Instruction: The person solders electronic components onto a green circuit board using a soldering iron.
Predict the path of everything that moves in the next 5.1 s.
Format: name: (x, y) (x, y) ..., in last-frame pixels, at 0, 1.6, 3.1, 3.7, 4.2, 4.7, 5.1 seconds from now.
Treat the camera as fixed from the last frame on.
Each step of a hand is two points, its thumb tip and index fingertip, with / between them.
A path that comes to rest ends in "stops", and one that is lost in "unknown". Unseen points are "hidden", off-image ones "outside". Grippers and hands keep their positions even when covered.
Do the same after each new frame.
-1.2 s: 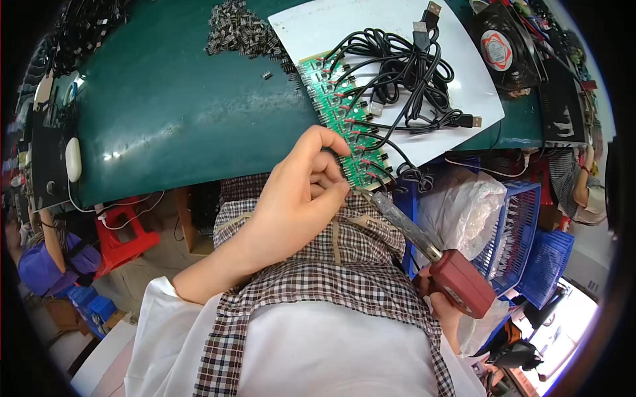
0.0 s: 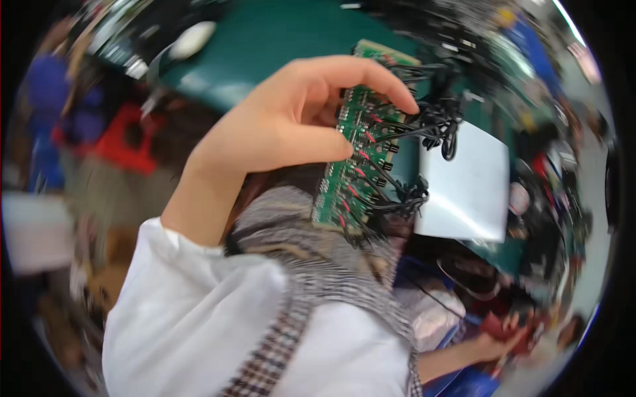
red soldering gun: (509, 330) hidden (483, 334) (476, 359) (495, 351) (514, 337) (514, 355)
wide green circuit board with cables: hidden outside outside (560, 72) (437, 190) (446, 188) (447, 197)

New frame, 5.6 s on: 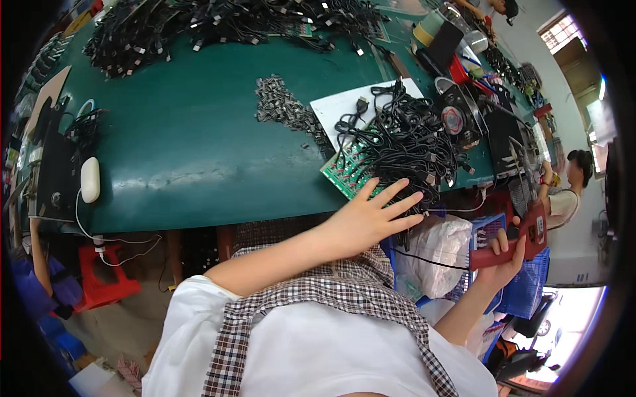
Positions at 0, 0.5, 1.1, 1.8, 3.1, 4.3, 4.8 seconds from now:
red soldering gun: (525, 238) (492, 220) (448, 224) (441, 239) (434, 237) stops
wide green circuit board with cables: (383, 164) (376, 177) stops
small black pin connector: (305, 146) (305, 146) (303, 171) (321, 175) stops
small black pin connector: hidden hidden (297, 148) (297, 148) (297, 148) (297, 168) (328, 187)
left hand: (381, 228)/(419, 218) (292, 157)/(294, 147) (293, 170)/(295, 162) (316, 179)/(308, 164) (319, 179)/(311, 163) (292, 166)/(290, 162) (325, 186)/(318, 167)
right hand: (524, 239)/(524, 217) (479, 243)/(478, 215) (428, 258)/(425, 225) (414, 267)/(409, 253) (411, 264)/(408, 244) (417, 253)/(409, 241) (417, 257)/(410, 235)

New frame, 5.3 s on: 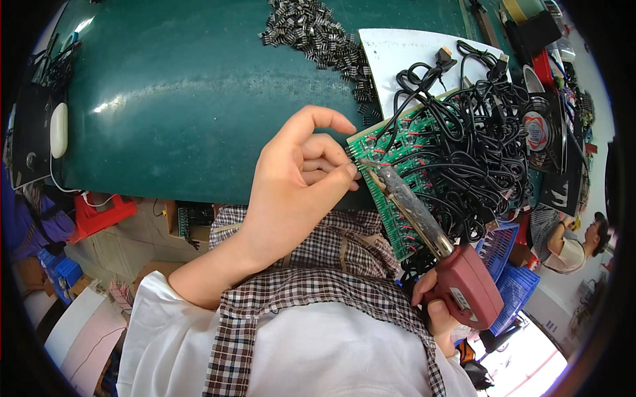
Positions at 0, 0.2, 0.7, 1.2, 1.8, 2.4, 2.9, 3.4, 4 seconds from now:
red soldering gun: (460, 278) (460, 278) (459, 279) (461, 281) (460, 280) (461, 285) (467, 287) (470, 282) (472, 283)
small black pin connector: hidden hidden hidden hidden hidden hidden hidden (262, 38) (250, 94)
right hand: (431, 308)/(441, 258) (422, 306)/(429, 266) (426, 306)/(428, 266) (426, 308)/(431, 265) (425, 303)/(426, 268) (433, 312)/(425, 277) (433, 316)/(434, 270) (444, 312)/(432, 272) (446, 312)/(435, 272)

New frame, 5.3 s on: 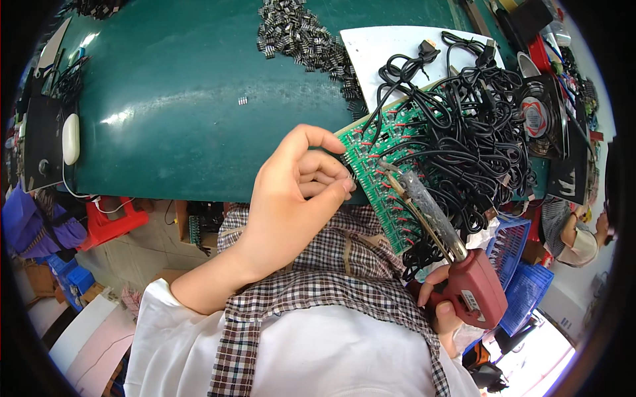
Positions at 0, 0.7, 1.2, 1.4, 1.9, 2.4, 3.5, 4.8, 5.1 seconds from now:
red soldering gun: (471, 280) (472, 281) (470, 282) (471, 282) (463, 277) (460, 275) (465, 287) (460, 282) (457, 281)
small black pin connector: (351, 183) (340, 185) (341, 183) (353, 181) (351, 171) (351, 170) (345, 167) stops
small black pin connector: (242, 101) (242, 101) (242, 101) (242, 101) (242, 101) (242, 101) (242, 101) (356, 184) (356, 183)
left hand: (344, 181)/(345, 156) (334, 188)/(340, 173) (336, 184)/(336, 169) (344, 181)/(345, 168) (346, 171)/(333, 157) (344, 171)/(332, 158) (309, 157)/(295, 137) (351, 183)/(338, 164) (351, 185)/(341, 162)
right hand: (441, 310)/(440, 265) (442, 310)/(432, 271) (439, 309)/(434, 271) (440, 310)/(436, 270) (429, 306)/(432, 265) (425, 303)/(433, 260) (437, 313)/(434, 272) (427, 309)/(432, 269) (425, 306)/(430, 270)

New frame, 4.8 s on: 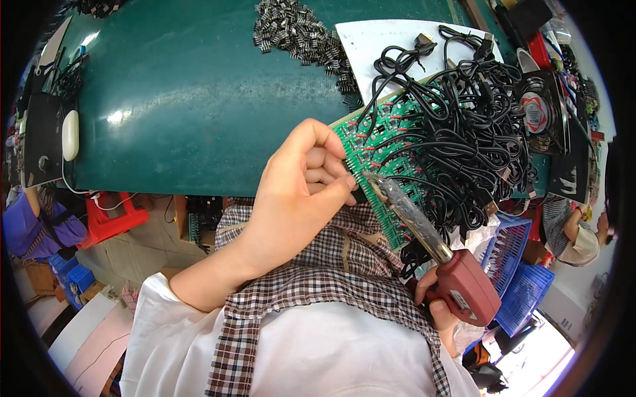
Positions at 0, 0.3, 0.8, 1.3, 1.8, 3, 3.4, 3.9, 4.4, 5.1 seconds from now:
small black pin connector: hidden hidden hidden hidden (265, 45) (355, 202) (355, 188) (353, 184) (355, 184) (350, 180)
left hand: (349, 177)/(336, 158) (349, 179)/(339, 156) (348, 181)/(338, 155) (317, 146)/(310, 121) (261, 50)/(252, 40) (344, 205)/(353, 184) (349, 189)/(343, 163) (345, 187)/(343, 159) (342, 181)/(339, 153) (311, 153)/(311, 145)
right hand: (427, 307)/(432, 267) (424, 304)/(430, 267) (423, 307)/(426, 275) (421, 311)/(431, 274) (435, 315)/(431, 270) (439, 314)/(440, 262) (434, 315)/(430, 269) (420, 303)/(421, 280) (430, 312)/(431, 276) (433, 316)/(439, 272)

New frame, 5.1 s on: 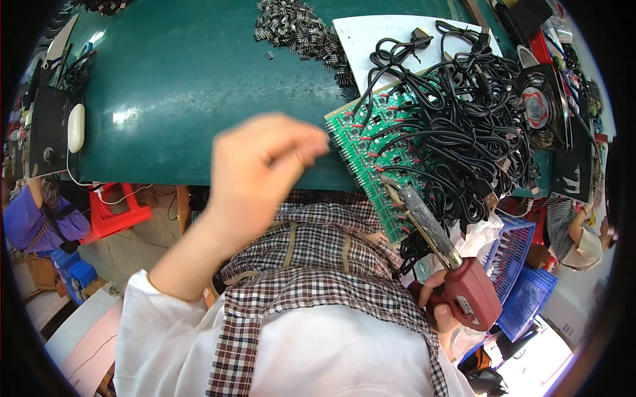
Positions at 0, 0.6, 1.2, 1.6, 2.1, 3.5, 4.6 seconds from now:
red soldering gun: (467, 286) (464, 286) (455, 285) (453, 285) (455, 290) stops
small black pin connector: (327, 145) (353, 203) (355, 188) (355, 188) (355, 187) (351, 183) (351, 183)
small black pin connector: hidden hidden hidden hidden hidden (259, 44) (356, 197)
left hand: (311, 147)/(311, 139) (346, 206)/(360, 192) (349, 190)/(339, 161) (349, 189)/(337, 166) (346, 188)/(332, 168) (252, 47)/(247, 36) (349, 197)/(336, 188)
right hand: (435, 315)/(441, 270) (437, 316)/(444, 268) (424, 310)/(431, 272) (419, 307)/(422, 285) (417, 308)/(427, 283) (434, 313)/(435, 267) (435, 313)/(433, 266)

